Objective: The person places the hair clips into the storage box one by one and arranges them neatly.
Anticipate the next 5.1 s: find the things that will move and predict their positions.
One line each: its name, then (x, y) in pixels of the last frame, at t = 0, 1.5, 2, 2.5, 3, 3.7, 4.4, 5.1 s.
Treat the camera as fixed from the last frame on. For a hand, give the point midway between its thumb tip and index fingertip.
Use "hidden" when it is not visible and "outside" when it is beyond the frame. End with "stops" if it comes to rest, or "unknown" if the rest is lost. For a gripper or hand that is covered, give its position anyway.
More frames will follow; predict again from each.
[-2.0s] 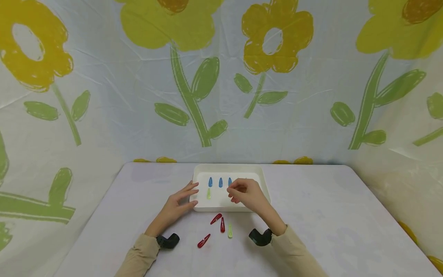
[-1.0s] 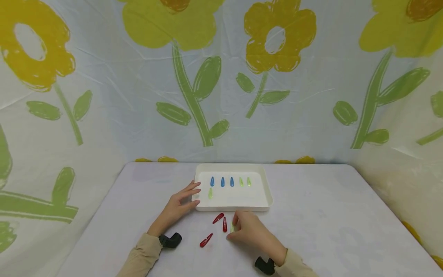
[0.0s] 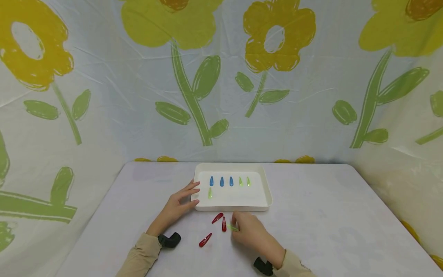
light green hair clip: (234, 229) hidden (231, 233) (227, 230) (225, 223) (224, 209) (225, 189) (222, 180)
right hand: (234, 232) (241, 234) (236, 236) (232, 233) (229, 227) (227, 214) (228, 193) (224, 182)

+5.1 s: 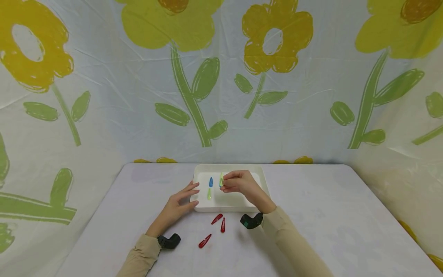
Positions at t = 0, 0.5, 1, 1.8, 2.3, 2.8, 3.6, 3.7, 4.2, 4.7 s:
light green hair clip: (221, 181) (220, 182) (219, 190) (221, 194) stops
right hand: (223, 182) (221, 184) (221, 191) (223, 196) (222, 195) (222, 196) (221, 196) (222, 196) (224, 196) (226, 192)

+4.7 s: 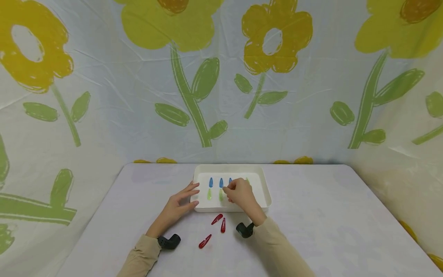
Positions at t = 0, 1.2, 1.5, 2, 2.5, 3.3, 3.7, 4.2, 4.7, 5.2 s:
red hair clip: (205, 242) (205, 242) (205, 242) (205, 244) (206, 247) (206, 247) (205, 247) (203, 245) (202, 233) (207, 216)
right hand: (226, 192) (210, 226) (203, 236) (205, 249) (213, 252) (213, 253) (211, 252) (209, 248) (207, 235) (210, 221)

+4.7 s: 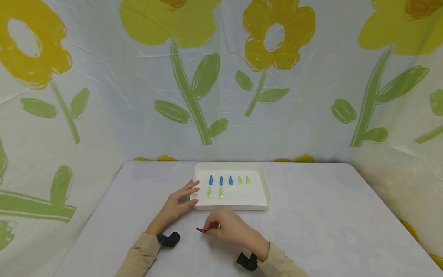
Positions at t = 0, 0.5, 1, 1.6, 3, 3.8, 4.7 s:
red hair clip: (202, 231) (207, 214) (213, 201) (226, 185) (231, 191) stops
right hand: (207, 234) (210, 219) (214, 205) (228, 189) (232, 190) stops

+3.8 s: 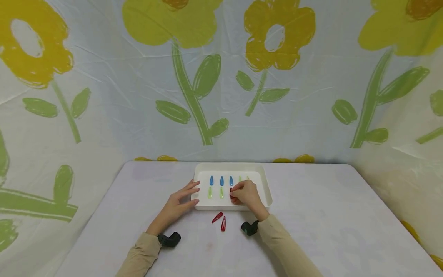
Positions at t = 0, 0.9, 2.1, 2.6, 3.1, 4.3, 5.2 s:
red hair clip: (224, 224) (224, 224) (224, 224) (224, 224) (224, 225) (225, 222) (224, 213)
right hand: (232, 194) (233, 193) (228, 195) (223, 223) (225, 229) (230, 228) (228, 219)

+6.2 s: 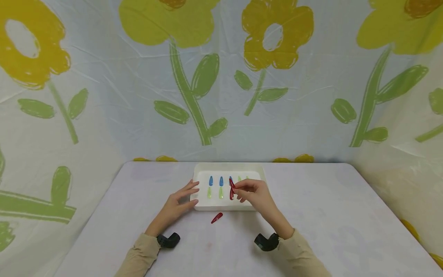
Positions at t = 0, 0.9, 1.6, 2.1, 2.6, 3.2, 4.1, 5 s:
red hair clip: (233, 185) (242, 181) (242, 189) (242, 194) stops
right hand: (235, 190) (244, 185) (245, 192) (245, 198) stops

